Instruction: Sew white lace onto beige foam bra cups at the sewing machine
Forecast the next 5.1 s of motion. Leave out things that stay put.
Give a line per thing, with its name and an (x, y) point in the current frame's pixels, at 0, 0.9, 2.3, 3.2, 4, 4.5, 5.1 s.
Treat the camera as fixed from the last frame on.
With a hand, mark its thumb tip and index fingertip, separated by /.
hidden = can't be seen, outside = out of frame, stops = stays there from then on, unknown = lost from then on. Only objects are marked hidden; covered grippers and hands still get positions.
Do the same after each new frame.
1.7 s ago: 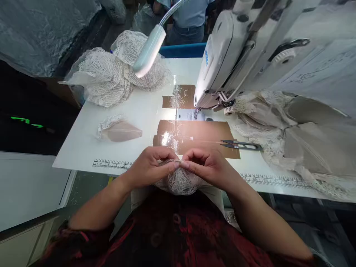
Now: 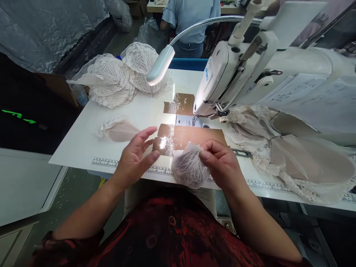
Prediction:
beige foam bra cup with white lace: (190, 166) (179, 159) (177, 121) (183, 119) (179, 118) (151, 119) (151, 119)
beige foam bra cup with white lace: (118, 131) (118, 131) (118, 131) (118, 131) (118, 131) (119, 132) (145, 149)
left hand: (159, 151)/(155, 127) (183, 148)/(181, 150) (192, 131)/(189, 137) (193, 126)/(191, 130) (187, 125)/(193, 119) (141, 116)/(139, 107) (129, 160)/(126, 151)
right hand: (200, 152)/(201, 155) (185, 151)/(183, 143) (210, 131)/(202, 136) (203, 135)/(194, 128) (202, 134)/(193, 129) (199, 133)/(192, 128) (156, 154)/(160, 132)

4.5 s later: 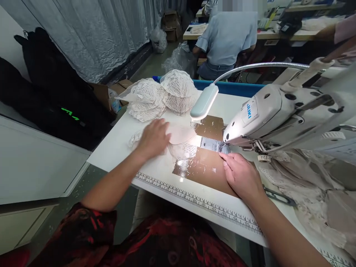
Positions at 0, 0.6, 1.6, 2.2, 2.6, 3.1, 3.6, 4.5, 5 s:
beige foam bra cup with white lace: (182, 141) (182, 141) (139, 142) (135, 139) stops
beige foam bra cup with white lace: (146, 145) (169, 170) (266, 208) (199, 208) (198, 204) (194, 201) (196, 206) (205, 205) (218, 196)
left hand: (169, 134)/(168, 126) (158, 181)/(157, 172) (166, 176)/(165, 155) (204, 249)/(217, 187) (184, 205)/(193, 186) (171, 179)/(178, 194) (198, 207)/(194, 199) (196, 215)/(199, 215) (208, 208)/(213, 188)
right hand: (226, 162)/(219, 154) (184, 181)/(186, 155) (251, 220)/(241, 214) (209, 205)/(205, 205) (216, 202)/(224, 189) (218, 198)/(220, 200) (204, 197)/(204, 201) (228, 186)/(223, 190) (247, 184)/(239, 184)

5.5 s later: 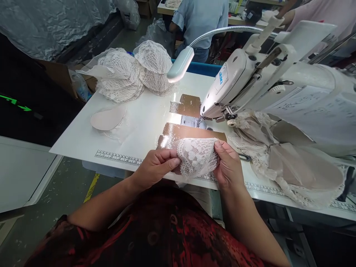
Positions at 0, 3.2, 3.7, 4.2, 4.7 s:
beige foam bra cup with white lace: (197, 156) (160, 157) (159, 161) (158, 169) (158, 178)
scissors with red and yellow handles: hidden hidden hidden (245, 178) (161, 152)
left hand: (182, 161)/(185, 165) (161, 136)/(159, 140) (155, 140)/(155, 141) (159, 154)/(148, 160) (158, 164)/(149, 169)

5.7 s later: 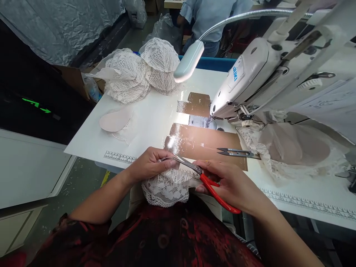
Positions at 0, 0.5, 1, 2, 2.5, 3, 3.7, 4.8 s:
beige foam bra cup with white lace: (167, 185) (167, 185) (168, 187) (170, 158) (162, 164) (169, 171) (181, 178) (184, 176)
scissors with red and yellow handles: (205, 178) (203, 179) (203, 183) (289, 202) (349, 216) (339, 194) (339, 200) (339, 200)
left hand: (176, 162)/(179, 166) (178, 164)/(178, 172) (179, 169)/(178, 176) (173, 138)/(174, 143) (163, 140)/(165, 135) (168, 164)/(174, 149) (180, 174)/(185, 158) (188, 172)/(187, 162)
right hand: (197, 187)/(191, 167) (195, 188)/(194, 179) (197, 186)/(195, 179) unknown

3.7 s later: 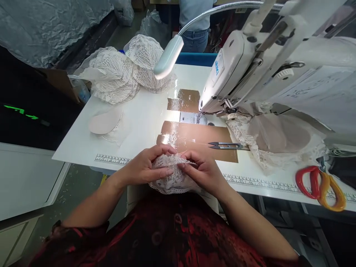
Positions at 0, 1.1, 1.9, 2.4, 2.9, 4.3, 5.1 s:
beige foam bra cup with white lace: (172, 175) (174, 173) (176, 173) (191, 166) (194, 157) (184, 164) (173, 121)
left hand: (171, 172)/(175, 155) (178, 169)/(177, 159) (182, 160)/(179, 164) (173, 171)/(176, 171) (177, 162)/(181, 152) (188, 152)/(187, 154) (183, 123)/(180, 129)
right hand: (181, 164)/(182, 167) (185, 161)/(189, 168) (189, 164)/(187, 155) (210, 147)/(212, 150) (214, 141)/(215, 143) (190, 149)/(192, 154) (218, 132)/(213, 134)

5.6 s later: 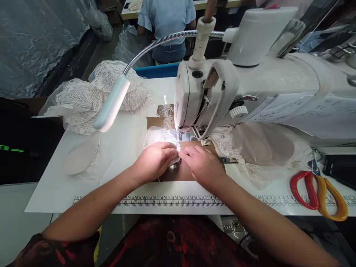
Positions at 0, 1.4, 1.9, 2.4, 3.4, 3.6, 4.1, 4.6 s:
beige foam bra cup with white lace: (160, 148) (161, 136) (162, 135) (161, 175) (167, 163) (165, 159) (160, 157) (161, 158)
left hand: (178, 156)/(180, 156) (170, 142)/(177, 133) (167, 141)/(173, 133) (158, 179)/(171, 177) (174, 153)/(181, 143) (170, 151)/(180, 143) (174, 157)/(172, 161) (170, 162)/(177, 160)
right hand: (188, 158)/(182, 158) (172, 171)/(162, 166) (181, 230)/(168, 234) (191, 182)/(183, 181) (193, 153)/(185, 150) (192, 153)/(184, 149) (197, 160)/(188, 157) (196, 168)/(185, 166)

